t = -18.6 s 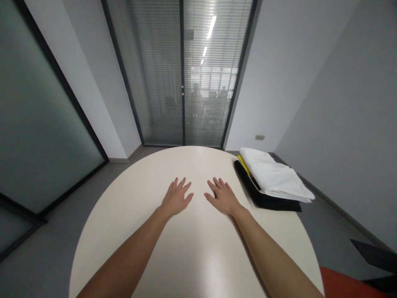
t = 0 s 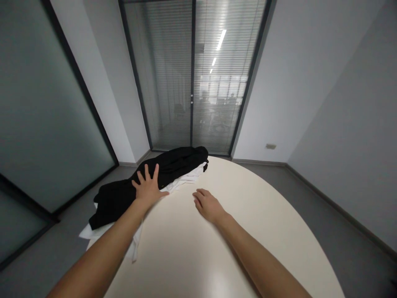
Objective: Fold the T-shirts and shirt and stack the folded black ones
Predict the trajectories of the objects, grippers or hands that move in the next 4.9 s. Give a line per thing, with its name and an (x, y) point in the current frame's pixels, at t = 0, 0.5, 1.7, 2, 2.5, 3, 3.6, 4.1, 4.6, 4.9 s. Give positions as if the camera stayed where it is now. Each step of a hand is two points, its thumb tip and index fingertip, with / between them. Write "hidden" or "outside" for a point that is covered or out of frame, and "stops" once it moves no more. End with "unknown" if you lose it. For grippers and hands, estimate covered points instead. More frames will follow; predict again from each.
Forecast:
white shirt: (131, 232) (110, 239) (123, 256) stops
black T-shirt with pink print: (149, 178) (147, 179) (146, 182) (146, 182) (146, 182) (146, 182) (146, 182) (147, 182) (150, 193) (151, 195)
left hand: (166, 188)/(154, 165) (158, 184)/(152, 170) (196, 215)/(195, 201) unknown
right hand: (196, 200)/(193, 196) (217, 209)/(213, 204) (211, 217)/(214, 200) (211, 217)/(214, 200) unknown

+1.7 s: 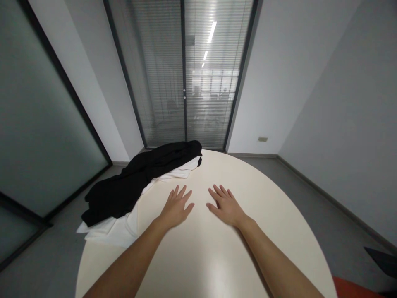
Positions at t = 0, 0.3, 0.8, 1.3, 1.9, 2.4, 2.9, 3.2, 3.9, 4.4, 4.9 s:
black T-shirt with pink print: (140, 175) (140, 175) (140, 175) (140, 175) (140, 175) (142, 175) (145, 184) (146, 187) (151, 189) (157, 192) (166, 197)

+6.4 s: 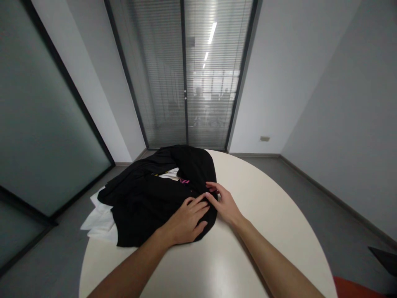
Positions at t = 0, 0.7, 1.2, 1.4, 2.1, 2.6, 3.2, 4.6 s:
black T-shirt with pink print: (171, 203) (176, 206) (184, 208) (186, 206) (189, 218) (189, 220) (196, 224) (198, 231)
left hand: (206, 222)/(212, 208) (188, 198)/(190, 196) (212, 231)/(209, 223) (200, 211)/(193, 204) (219, 276)/(216, 267) outside/(224, 291) outside/(233, 296) outside
right hand: (207, 193)/(206, 184) (232, 188)/(232, 193) (221, 192)/(219, 185) (230, 189)/(227, 185) (224, 196)/(227, 193) (228, 199)/(229, 195) (247, 188)/(247, 182) (249, 190)/(248, 188)

